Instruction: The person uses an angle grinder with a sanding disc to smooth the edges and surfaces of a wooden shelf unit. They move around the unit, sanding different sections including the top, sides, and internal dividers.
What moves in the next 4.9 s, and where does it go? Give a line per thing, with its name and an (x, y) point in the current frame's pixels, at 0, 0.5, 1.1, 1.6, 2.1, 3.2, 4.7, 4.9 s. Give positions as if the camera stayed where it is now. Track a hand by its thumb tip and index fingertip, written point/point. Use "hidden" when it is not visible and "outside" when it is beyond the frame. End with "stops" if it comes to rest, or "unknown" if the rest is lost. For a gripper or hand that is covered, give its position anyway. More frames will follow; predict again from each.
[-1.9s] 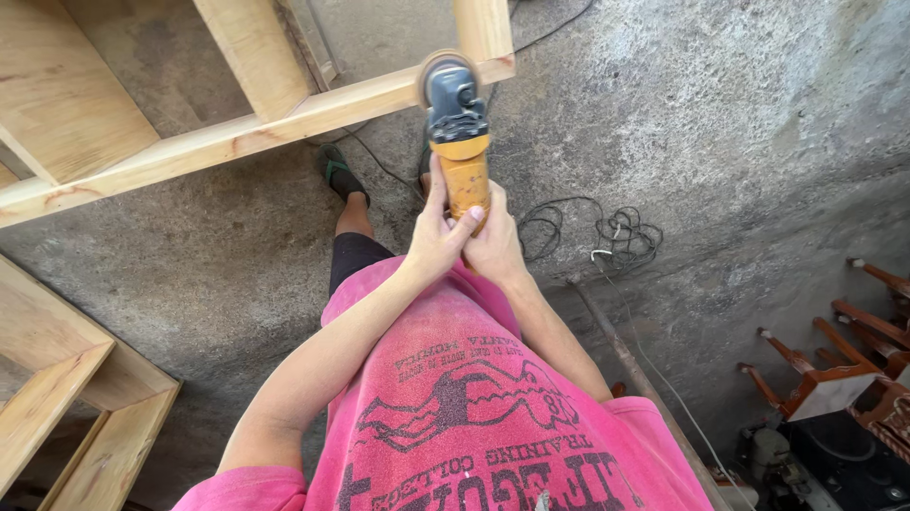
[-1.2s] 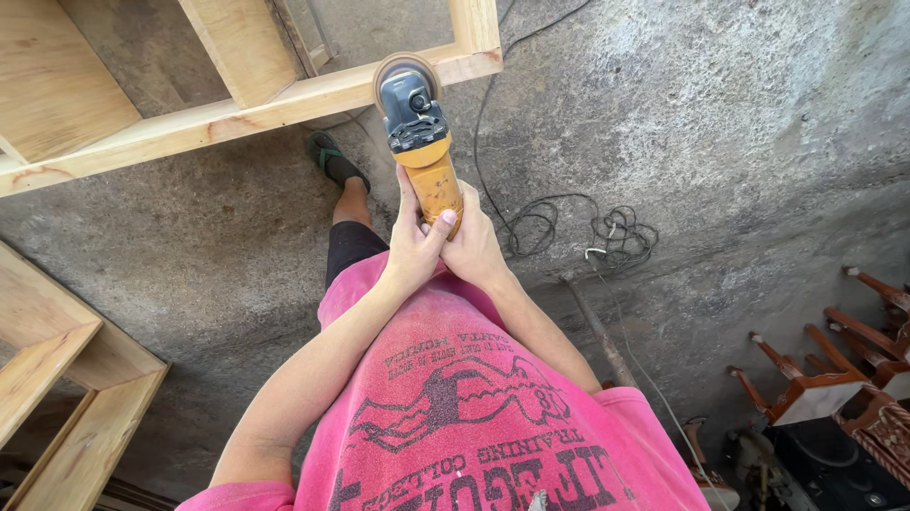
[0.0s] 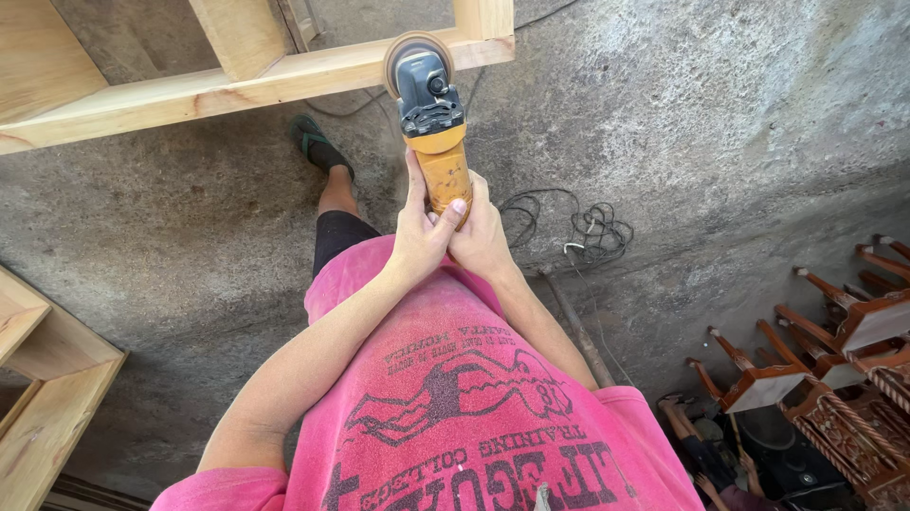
yellow angle grinder with sanding disc: (435, 138) (422, 139) (521, 78) (488, 127) (527, 11) (345, 140) (472, 128) (518, 69)
left hand: (457, 203)/(405, 148) (445, 204)/(393, 151) (525, 156)/(477, 81) (499, 195)/(449, 132) (540, 67)/outside (372, 205)/(313, 151) (480, 197)/(433, 133) (521, 150)/(475, 74)
right hand: (433, 214)/(461, 171) (425, 216)/(452, 171) (498, 163)/(523, 128) (474, 201)/(501, 161) (509, 78)/(532, 35) (348, 217)/(369, 173) (458, 201)/(484, 162) (497, 151)/(516, 116)

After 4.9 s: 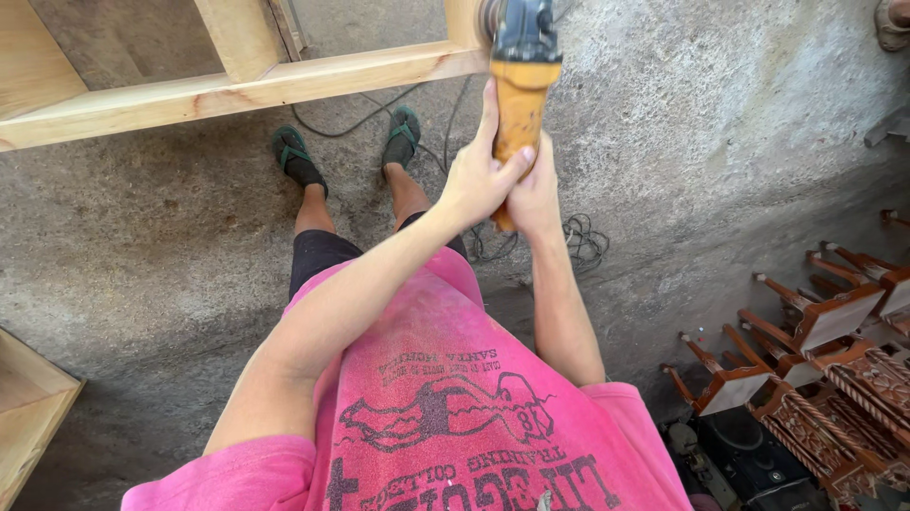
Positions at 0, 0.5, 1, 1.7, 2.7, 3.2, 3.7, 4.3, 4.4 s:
yellow angle grinder with sanding disc: (523, 78) (492, 121) (357, 164) (136, 196) (320, 167) (434, 151) (174, 195) outside outside
left hand: (526, 155)/(481, 83) (501, 188)/(452, 124) (380, 226)/(318, 171) (185, 253)/(120, 211) (351, 228)/(294, 179) (438, 218)/(398, 146) (202, 256)/(138, 204) outside outside
right hand: (503, 156)/(520, 123) (478, 193)/(500, 157) (359, 237)/(373, 194) (183, 268)/(190, 210) (334, 241)/(355, 191) (409, 218)/(429, 189) (201, 266)/(217, 227) outside outside

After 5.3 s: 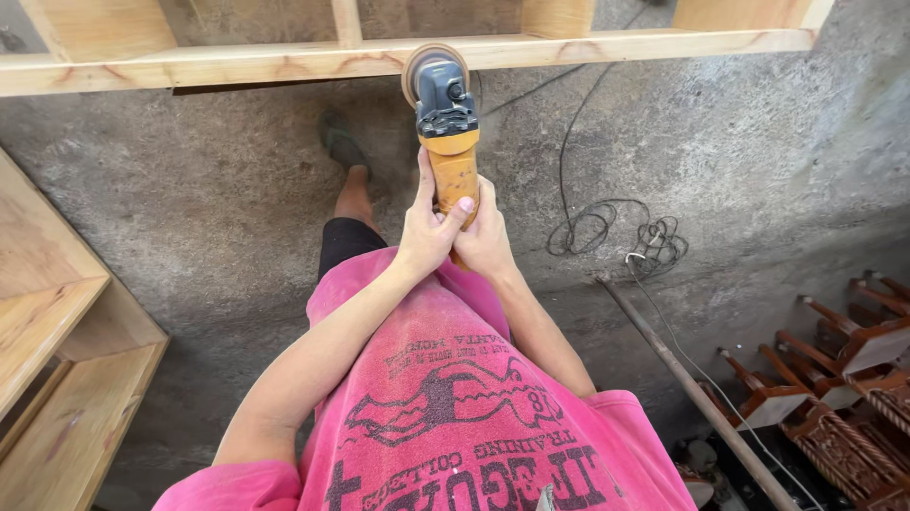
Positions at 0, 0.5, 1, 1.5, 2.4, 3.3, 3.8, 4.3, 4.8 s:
yellow angle grinder with sanding disc: (449, 143) (573, 131) (615, 124) (511, 124) (101, 161) outside (100, 341) (340, 450) (433, 504)
black grinder power cord: (512, 99) (512, 99) (512, 99) (512, 99) (512, 99) (512, 99) (512, 99) (411, 247) (346, 342)
left hand: (467, 199)/(422, 146) (567, 192)/(530, 132) (614, 181)/(578, 117) (522, 186)/(477, 125) (122, 222)/(69, 168) outside (84, 433)/(41, 402) (244, 478)/(277, 487) (319, 308)/(328, 304)
right hand: (443, 214)/(468, 173) (543, 196)/(570, 162) (587, 186)/(610, 155) (493, 195)/(517, 157) (134, 232)/(144, 182) outside (74, 376)/(119, 341) (324, 432)/(322, 412) (415, 507)/(422, 478)

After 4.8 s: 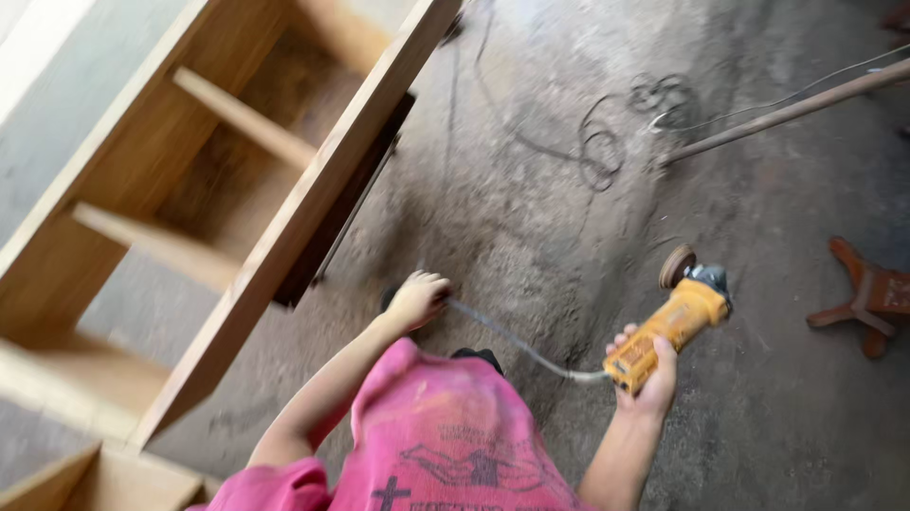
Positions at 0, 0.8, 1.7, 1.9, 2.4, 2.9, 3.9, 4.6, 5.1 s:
yellow angle grinder with sanding disc: (677, 321) (797, 148) outside outside outside outside outside outside outside
black grinder power cord: (505, 335) (476, 249) (527, 54) (516, 6) outside outside outside outside outside
white power strip: (436, 25) (436, 25) (436, 25) (436, 25) (436, 25) (436, 25) outside outside (280, 32)
left hand: (444, 304)/(445, 295) (425, 157)/(420, 158) outside outside outside outside outside outside outside
right hand: (664, 335)/(646, 320) (803, 155)/(775, 152) outside outside outside outside outside outside outside

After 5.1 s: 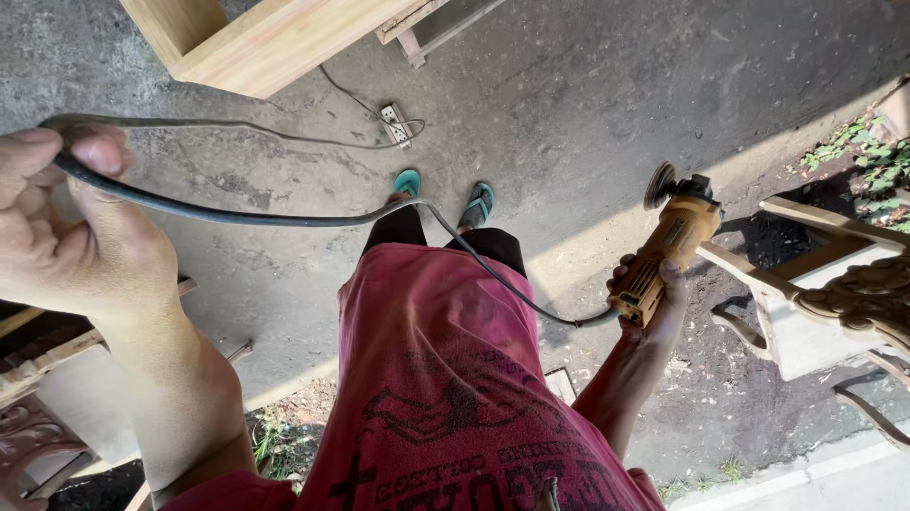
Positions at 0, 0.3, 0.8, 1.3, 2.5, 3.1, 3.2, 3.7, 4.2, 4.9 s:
yellow angle grinder with sanding disc: (670, 244) (672, 229) (705, 217) (693, 219) (669, 51) outside outside outside outside outside
black grinder power cord: (320, 221) (329, 232) (352, 223) (371, 197) (466, 121) (329, 98) (316, 104) (302, 85) (368, 46) (335, 95)
left hand: (85, 145)/(57, 142) (116, 187)/(89, 179) (143, 160)/(108, 148) (191, 115)/(151, 98) (505, 217)/(505, 172) (451, 136)/(457, 110) (444, 146)/(447, 112) (342, 26)/(345, 8) outside (357, 14)/(320, 20)
right hand: (668, 258)/(646, 245) (670, 253)/(648, 244) (701, 233)/(677, 223) (692, 231)/(670, 221) (620, 133)/(607, 84) (383, 54)/(392, 31) (367, 47)/(378, 29) (346, 63)/(356, 25) (425, 18)/outside (365, 52)/(365, 16)

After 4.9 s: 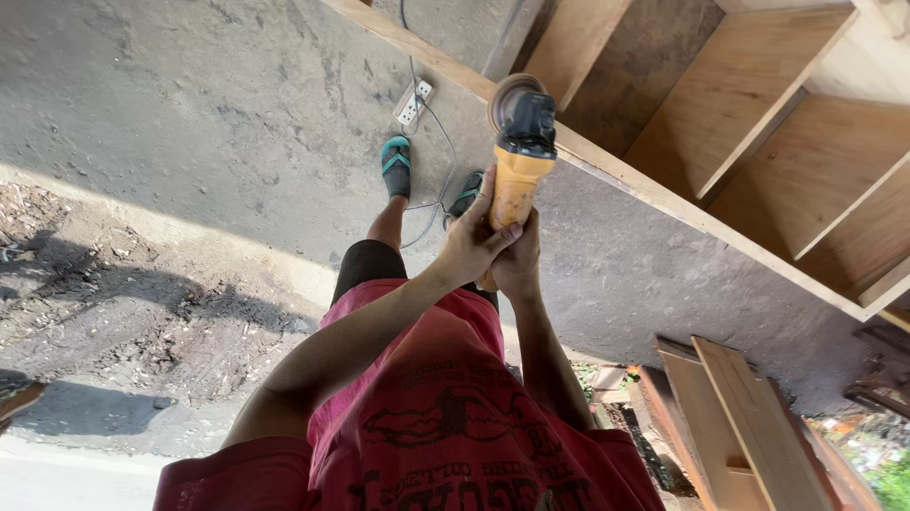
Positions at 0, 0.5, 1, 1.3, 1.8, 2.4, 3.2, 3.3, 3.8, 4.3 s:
yellow angle grinder with sanding disc: (519, 168) (409, 102) (361, 81) (416, 117) (467, 148) (390, 101) (521, 187) (535, 196) (495, 169) (357, 95)
black grinder power cord: (429, 207) (420, 163) (408, 109) (412, 122) (419, 140) (461, 153) (463, 202) (476, 203) (443, 195) (456, 181)
left hand: (518, 228)/(488, 167) (418, 172)/(375, 109) (381, 153)/(340, 99) (426, 182)/(386, 123) (460, 209)/(432, 144) (406, 171)/(368, 114) (516, 247)/(492, 185) (526, 255)/(505, 193) (492, 230)/(466, 167) (381, 169)/(342, 117)
right hand: (486, 226)/(513, 201) (390, 185)/(419, 140) (358, 176)/(386, 124) (397, 194)/(427, 158) (431, 212)/(462, 184) (385, 192)/(414, 141) (489, 242)/(511, 222) (499, 249)/(523, 230) (464, 226)/(494, 201) (368, 193)/(395, 138)

